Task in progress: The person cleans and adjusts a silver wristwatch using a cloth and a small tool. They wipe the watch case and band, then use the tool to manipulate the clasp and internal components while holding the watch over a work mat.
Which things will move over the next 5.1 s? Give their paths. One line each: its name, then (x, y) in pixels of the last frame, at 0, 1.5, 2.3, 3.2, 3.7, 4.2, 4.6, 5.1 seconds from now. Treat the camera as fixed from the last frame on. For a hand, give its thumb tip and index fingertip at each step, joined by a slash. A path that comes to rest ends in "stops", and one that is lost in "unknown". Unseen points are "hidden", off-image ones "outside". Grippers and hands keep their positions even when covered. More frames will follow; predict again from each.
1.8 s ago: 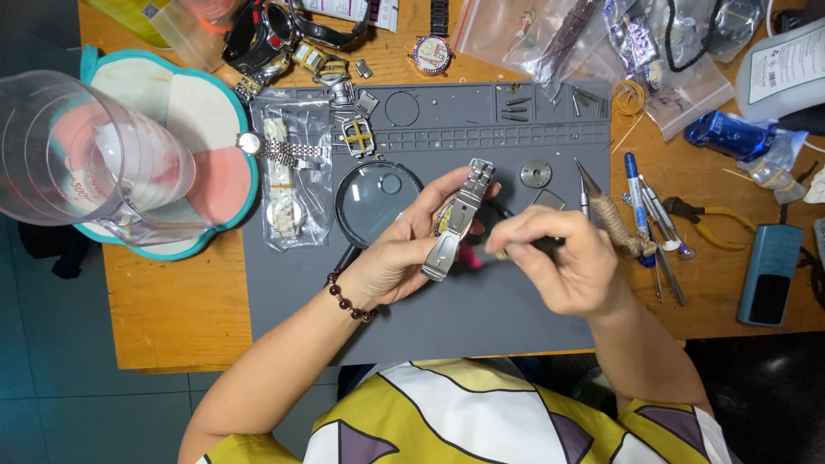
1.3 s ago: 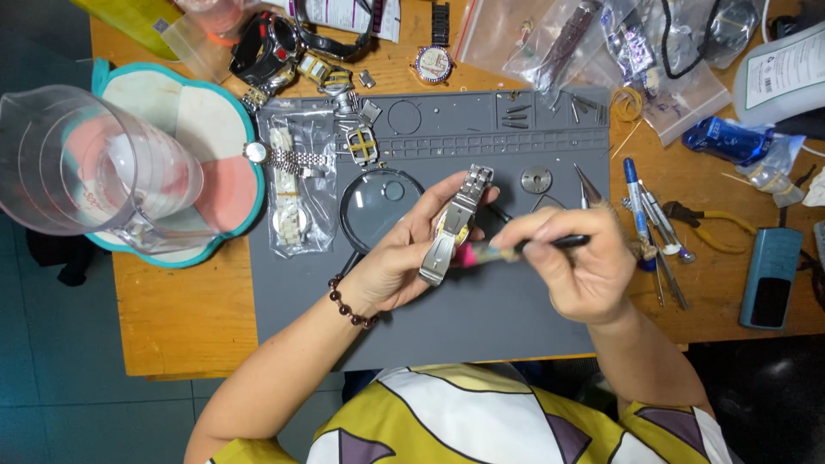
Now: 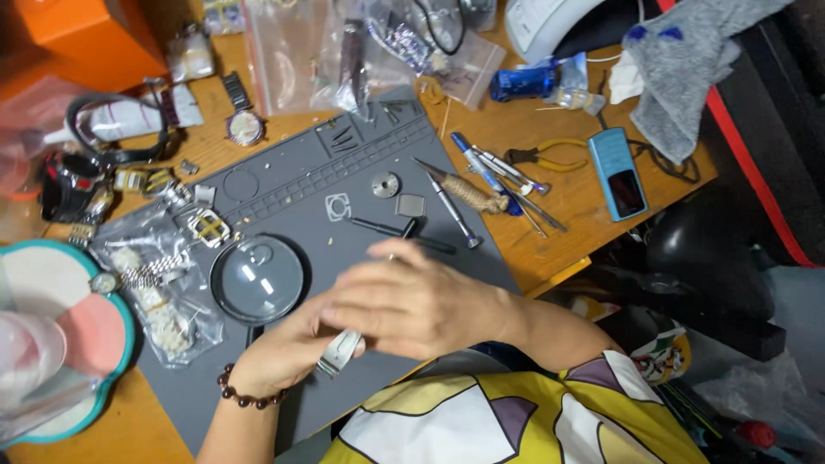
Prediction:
silver metal-band wristwatch: (340, 351) (289, 297) (247, 322) (242, 300) (259, 280) (226, 292) (300, 286) (326, 248)
gray cleaning cloth: (683, 71) (716, 51) outside outside outside (350, 22) (319, 374) (310, 336)
left hand: (360, 342)/(377, 314) (254, 299)/(314, 256) (220, 294)/(267, 262) (214, 284)/(253, 260) (221, 258)/(268, 247) (200, 272)/(236, 243) (285, 255)/(312, 225) (324, 272)/(300, 210)
right hand: (355, 340)/(330, 314) outside outside outside outside (368, 14)/outside (313, 265)/(295, 261) (318, 234)/(309, 222)

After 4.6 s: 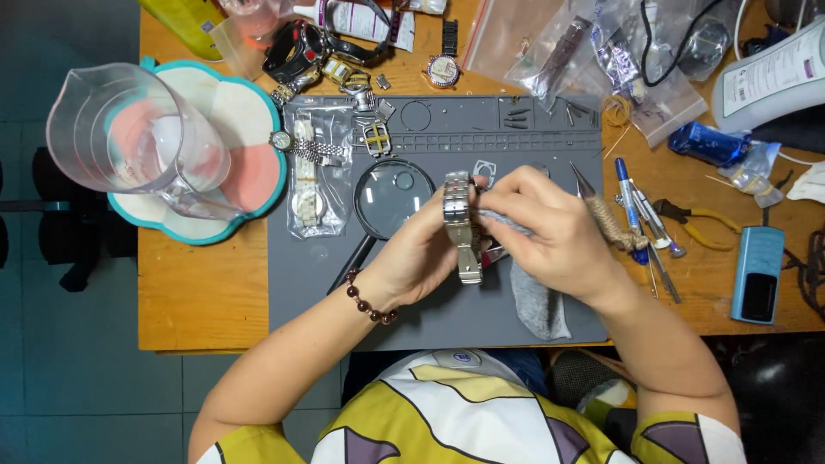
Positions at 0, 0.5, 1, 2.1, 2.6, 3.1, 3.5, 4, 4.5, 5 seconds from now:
silver metal-band wristwatch: (462, 226) (494, 206) (481, 203) (482, 218) (482, 210) (486, 228) (493, 226) (494, 220) (496, 208) (483, 204)
gray cleaning cloth: (536, 290) (523, 265) (507, 258) (523, 252) (523, 257) (515, 268) (523, 275) (525, 267) (533, 254) (537, 245)
left hand: (468, 193)/(488, 181) (481, 225)/(487, 164) (459, 207)/(463, 179) (467, 231)/(462, 179) (468, 228)/(465, 177) (468, 225)/(462, 172) (473, 232)/(472, 184) (477, 230)/(471, 178) (480, 233)/(478, 184) (466, 218)/(471, 175)
right hand: (489, 212)/(477, 201) (495, 191)/(497, 176) (479, 208)/(477, 196) (505, 197)/(518, 185) (498, 194)/(504, 183) (500, 219)/(495, 204) (484, 228)/(486, 215) (485, 210)/(487, 199) (504, 176)/(520, 161) (505, 187)/(499, 169)

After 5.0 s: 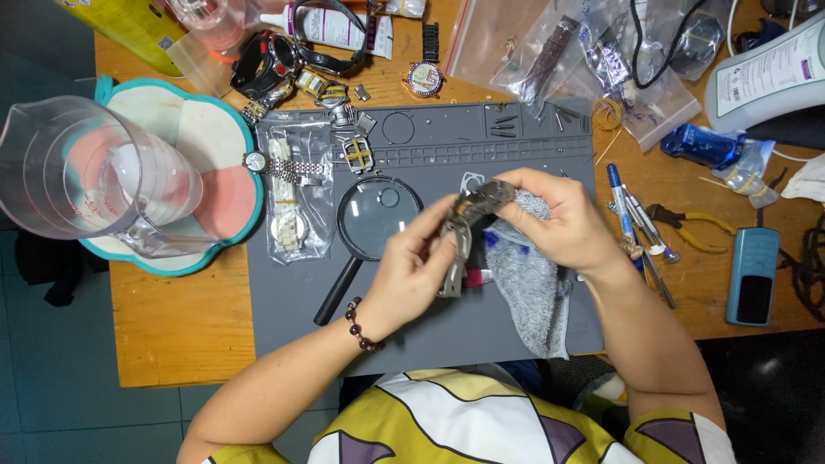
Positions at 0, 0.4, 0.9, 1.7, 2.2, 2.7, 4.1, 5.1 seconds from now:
silver metal-band wristwatch: (469, 226) (426, 187) (436, 193) (440, 220) (456, 229) (438, 235) stops
gray cleaning cloth: (526, 277) (662, 297) (775, 281) stops
black tweezers: hidden (524, 237) (524, 237) (503, 203) (536, 197) (534, 237) (489, 226) (489, 222)
left hand: (452, 240)/(455, 194) (418, 196)/(435, 172) (438, 209)/(442, 184) (433, 221)/(451, 200) (457, 241)/(455, 186) (453, 262)/(463, 198) (461, 254)/(458, 189) (451, 244)/(457, 188)
right hand: (492, 207)/(485, 188) (659, 300)/(646, 285) (673, 212)/(671, 206) (488, 214)/(480, 213) (512, 190)/(480, 188) (525, 240)/(507, 223) (505, 233)/(495, 219) (502, 225)/(492, 218)

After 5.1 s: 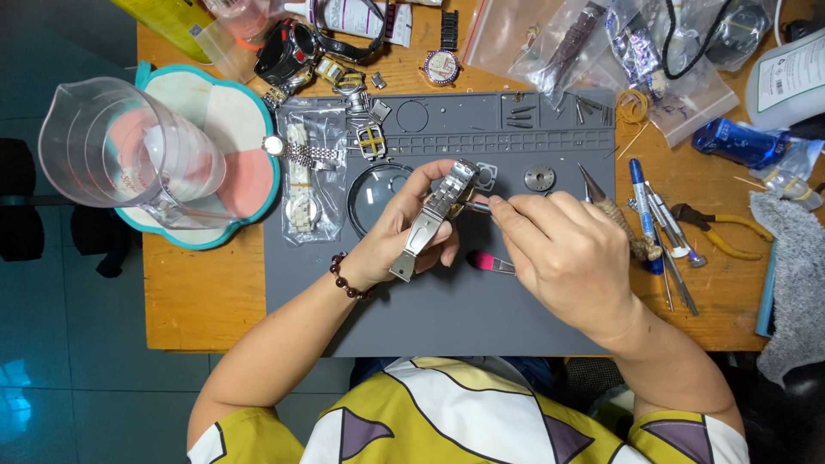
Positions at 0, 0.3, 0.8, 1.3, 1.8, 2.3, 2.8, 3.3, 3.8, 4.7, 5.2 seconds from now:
silver metal-band wristwatch: (437, 215) (440, 215) (442, 216) (440, 205) (444, 215) (441, 215) (431, 231) (488, 186) (454, 199) (449, 216) (445, 228)
black tweezers: (489, 209) (490, 208) (490, 208) (501, 206) (497, 207) (497, 205) (490, 238) (483, 273) (475, 311) (552, 243) (536, 240)
left hand: (449, 229)/(461, 175) (452, 232)/(461, 172) (458, 233)/(461, 175) (442, 224)/(439, 158) (434, 224)/(442, 178) (427, 214)/(446, 168) (433, 230)/(440, 211) (454, 227)/(468, 175) (439, 218)/(444, 191) (433, 234)/(475, 187) (416, 258)/(476, 187)
right hand: (501, 212)/(492, 206) (500, 214)/(491, 204) (506, 212)/(493, 203) (478, 201)/(471, 189) (470, 210)/(470, 197) (472, 213)/(472, 198) (495, 231)/(470, 197) (469, 249)/(475, 244) (442, 284)/(445, 265) (538, 261)/(550, 235) (537, 236)/(513, 228)

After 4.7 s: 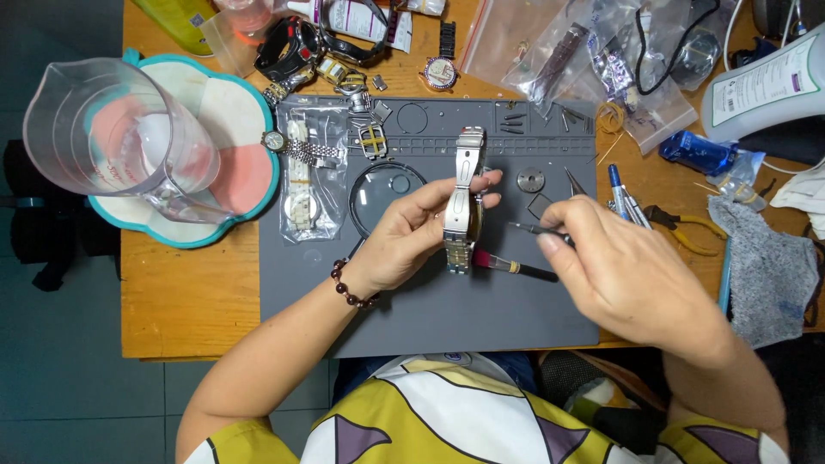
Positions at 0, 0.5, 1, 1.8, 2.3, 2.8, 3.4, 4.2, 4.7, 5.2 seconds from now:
silver metal-band wristwatch: (464, 206) (461, 217) (459, 215) (458, 213) (467, 212) (457, 197) (452, 193) (448, 190) (455, 208) (532, 238)
black tweezers: (554, 233) (543, 233) (523, 233) (520, 224) (517, 200) (512, 180) (505, 181) (523, 176) (535, 186) (548, 198)
left hand: (453, 222)/(485, 181) (439, 244)/(487, 180) (441, 242)/(483, 176) (448, 245)/(479, 178) (466, 236)/(476, 179) (459, 211)/(473, 160) (453, 212)/(465, 160) (444, 194)/(460, 150) (456, 200)/(475, 164) (523, 234)/(530, 219)
right hand: (542, 250)/(551, 227) (546, 224)/(524, 217) (532, 222)/(516, 217) (522, 221)/(526, 222) (530, 210)/(517, 205) (523, 201)/(510, 193) (500, 197)/(495, 190) (523, 194)/(520, 183) (485, 222)/(472, 219) (517, 198)/(489, 192)

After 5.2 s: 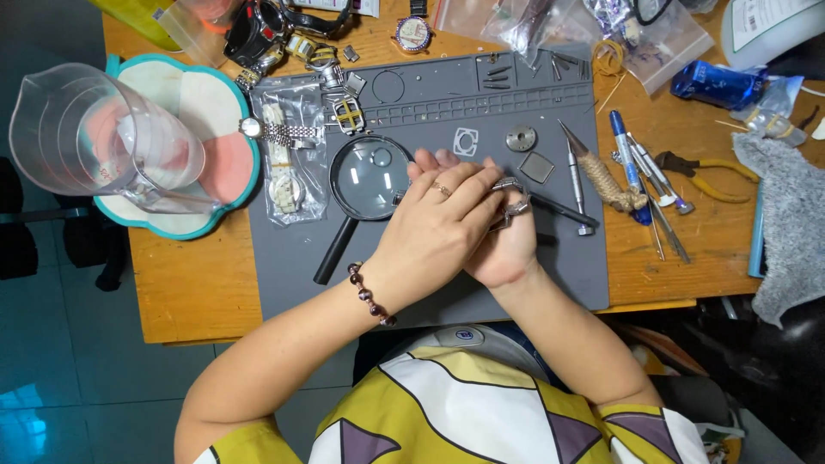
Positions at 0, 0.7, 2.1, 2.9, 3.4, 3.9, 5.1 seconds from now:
silver metal-band wristwatch: (508, 206) (387, 151) (389, 164) (398, 173) (428, 164) stops
pink-bristled brush with black handle: (494, 231) (494, 231) (494, 231) (494, 231) (494, 231) (494, 231) (461, 170)
left hand: (498, 203)/(505, 186) (343, 126)/(397, 101) (406, 173)/(386, 167) (412, 195)/(421, 147) (421, 200)/(422, 161) (428, 193)/(423, 164) (420, 201)/(420, 171)
right hand: (489, 164)/(456, 162) (578, 148)/(509, 150) (530, 136)/(523, 130) (524, 112)/(513, 100) (442, 172)/(436, 173) (444, 171)/(445, 177) (478, 189)/(446, 166)

